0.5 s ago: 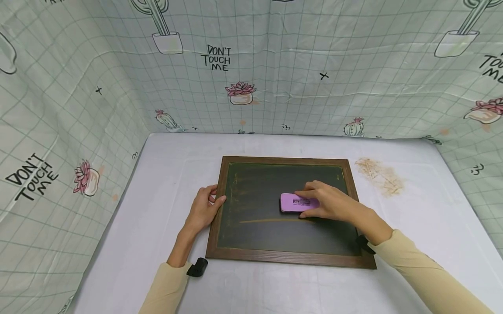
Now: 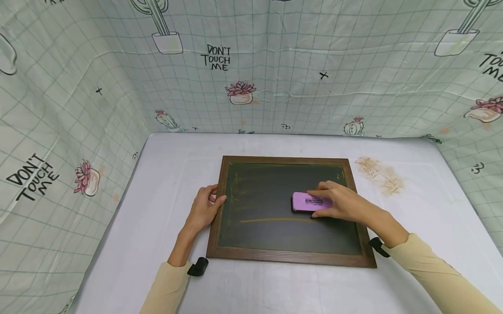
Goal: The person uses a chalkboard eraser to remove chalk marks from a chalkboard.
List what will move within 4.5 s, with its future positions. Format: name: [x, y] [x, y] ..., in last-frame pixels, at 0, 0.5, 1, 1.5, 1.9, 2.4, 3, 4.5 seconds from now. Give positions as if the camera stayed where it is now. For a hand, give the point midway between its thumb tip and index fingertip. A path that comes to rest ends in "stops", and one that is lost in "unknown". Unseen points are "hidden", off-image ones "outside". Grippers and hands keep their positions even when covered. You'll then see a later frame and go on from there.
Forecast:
purple chalkboard eraser: [311, 202] [319, 203] [326, 207] [329, 215] [326, 219] [321, 218] [310, 217] [282, 216]
right hand: [311, 204] [319, 204] [325, 209] [327, 217] [324, 221] [320, 220] [310, 220] [282, 217]

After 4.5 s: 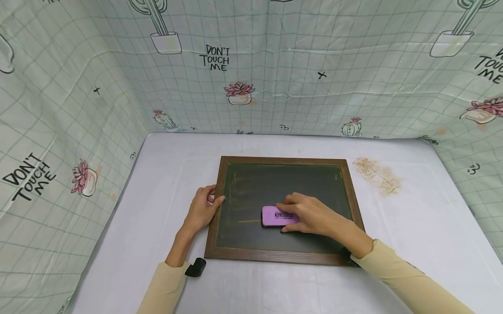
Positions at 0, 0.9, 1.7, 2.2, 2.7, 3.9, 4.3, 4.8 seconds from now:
purple chalkboard eraser: [281, 216] [266, 218] [247, 220] [247, 220] [257, 220] [283, 220] [292, 220] [305, 219]
right hand: [281, 218] [267, 220] [249, 222] [249, 222] [259, 222] [284, 221] [292, 221] [305, 221]

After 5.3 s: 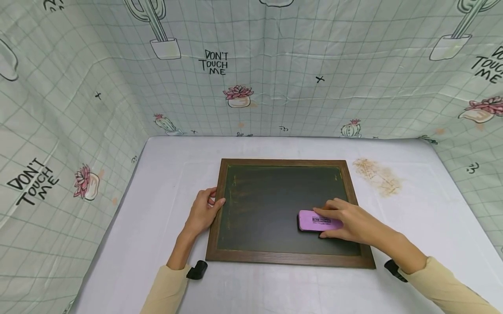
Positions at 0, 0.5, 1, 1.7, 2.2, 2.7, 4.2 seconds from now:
purple chalkboard eraser: [319, 221] [323, 218] [327, 205] [335, 189] [345, 180] [356, 175] [384, 171]
right hand: [318, 222] [321, 219] [325, 207] [335, 193] [342, 184] [355, 179] [382, 171]

